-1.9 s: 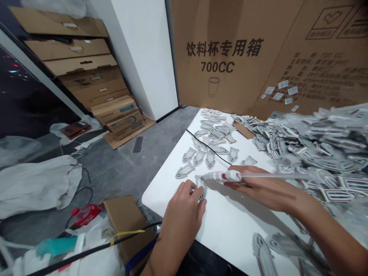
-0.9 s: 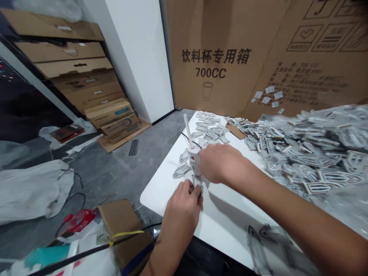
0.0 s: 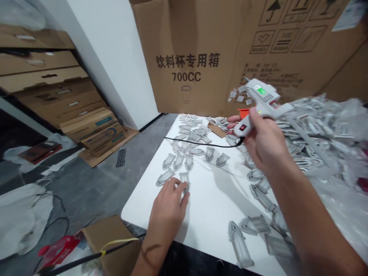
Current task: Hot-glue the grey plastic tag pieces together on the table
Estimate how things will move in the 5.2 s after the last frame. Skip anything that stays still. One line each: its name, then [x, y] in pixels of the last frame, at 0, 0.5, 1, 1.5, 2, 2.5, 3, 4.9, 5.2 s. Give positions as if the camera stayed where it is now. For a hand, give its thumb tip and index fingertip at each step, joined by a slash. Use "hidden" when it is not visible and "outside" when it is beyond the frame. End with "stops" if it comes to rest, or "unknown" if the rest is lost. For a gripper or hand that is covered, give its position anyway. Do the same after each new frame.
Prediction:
white hot glue gun: [262, 98] [239, 108] [204, 156] [193, 186] [190, 187] [190, 186] [189, 183] hidden [176, 148]
grey plastic tag piece: [239, 244] [241, 244] [187, 202] [177, 194] stops
left hand: [183, 193]/[187, 187] [250, 273]/[246, 229] [186, 213]/[191, 206] [176, 207]/[176, 207] stops
right hand: [248, 104]/[240, 117] [231, 116]/[222, 125] [206, 162]/[208, 163] [201, 188]/[206, 191] [197, 187]/[203, 191] [197, 187]/[199, 191] [194, 186]/[200, 191] unknown

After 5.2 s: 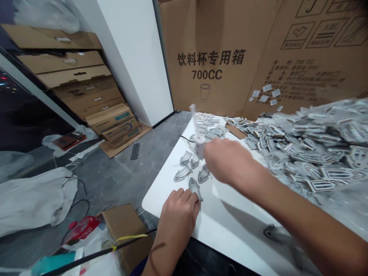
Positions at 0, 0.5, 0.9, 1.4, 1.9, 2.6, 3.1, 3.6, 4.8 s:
white hot glue gun: [199, 144] [274, 98] [267, 104] [221, 146] [210, 172] [206, 174] stops
left hand: [194, 200]/[197, 202] [199, 198]/[197, 207] [192, 202]/[197, 188] [191, 201]/[191, 191] [192, 197]/[189, 193] [193, 200]/[192, 196] stops
right hand: [206, 160]/[208, 163] [257, 112]/[246, 117] [252, 117]/[247, 118] [226, 154]/[226, 158] [217, 179]/[220, 184] [214, 180]/[217, 187] [211, 181]/[217, 188] [207, 181]/[221, 191] [211, 179]/[221, 190]

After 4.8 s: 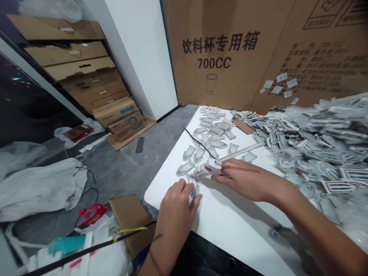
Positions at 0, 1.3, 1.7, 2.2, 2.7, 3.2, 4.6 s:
white hot glue gun: [208, 168] [189, 155] [252, 59] [329, 66] [290, 85] [241, 123] [211, 175]
grey plastic tag piece: [193, 188] [194, 185] [192, 184] [198, 175] [206, 167] stops
grey plastic tag piece: [284, 235] [284, 235] [284, 235] [284, 235] [287, 227] [215, 198] [196, 186]
left hand: [196, 196]/[195, 191] [194, 198]/[194, 190] [192, 197]/[193, 189] [202, 184]/[201, 182] [293, 243]/[295, 219] [206, 200]/[223, 192] [198, 200]/[204, 204]
right hand: [214, 175]/[224, 187] [195, 166]/[194, 167] [237, 72]/[235, 93] [306, 94]/[281, 90] [281, 108]/[259, 107] [248, 138]/[236, 140] [222, 180]/[225, 187]

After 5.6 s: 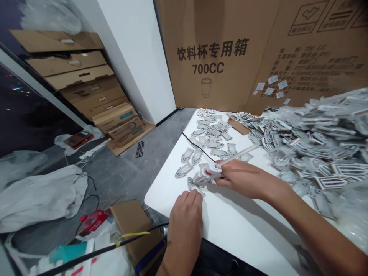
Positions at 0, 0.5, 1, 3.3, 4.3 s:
white hot glue gun: [208, 173] [208, 174] [209, 172] [194, 150] [217, 148]
left hand: [197, 200]/[203, 203] [196, 201]/[203, 204] [195, 201]/[202, 205] [195, 202]/[201, 203] [189, 198]/[191, 192]
right hand: [216, 180]/[224, 186] [217, 179]/[226, 186] [216, 177]/[224, 184] [201, 157]/[208, 158] [221, 156]/[244, 161]

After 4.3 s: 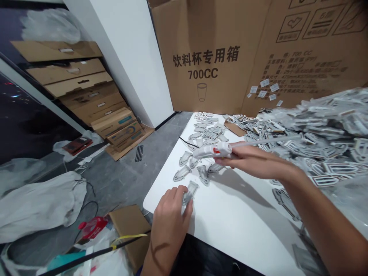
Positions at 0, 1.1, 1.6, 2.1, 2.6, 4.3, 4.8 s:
white hot glue gun: [212, 151] [202, 171] [201, 172] [201, 171] [201, 170] [184, 171] [235, 103]
left hand: [186, 202]/[188, 196] [193, 204]/[196, 197] [194, 203]/[197, 196] [194, 203]/[197, 197] [195, 202]/[197, 196] [192, 204]/[198, 204] [194, 204]/[197, 197]
right hand: [216, 159]/[238, 163] [208, 177]/[215, 183] [208, 177]/[217, 185] [208, 177]/[218, 184] [208, 176]/[219, 184] [193, 187]/[190, 181] [223, 116]/[226, 132]

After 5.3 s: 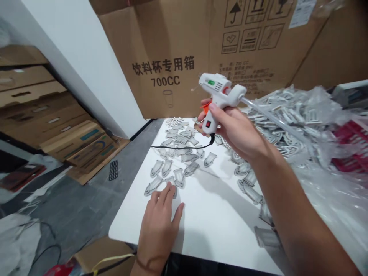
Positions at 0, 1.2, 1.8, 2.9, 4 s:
white hot glue gun: [219, 93] [173, 143] [170, 188] [165, 191] [165, 188]
grey plastic tag piece: [171, 186] [162, 191] hidden hidden hidden
grey plastic tag piece: [267, 238] [163, 222] [148, 213] [145, 215] [150, 211]
left hand: [179, 201]/[178, 188] [179, 226]/[170, 218] [162, 222]/[166, 213] [161, 230]/[168, 214] [161, 228]/[168, 217]
right hand: [207, 102]/[202, 106] [172, 157]/[182, 162] [176, 195]/[182, 197] [170, 198]/[184, 200] [171, 194]/[185, 197]

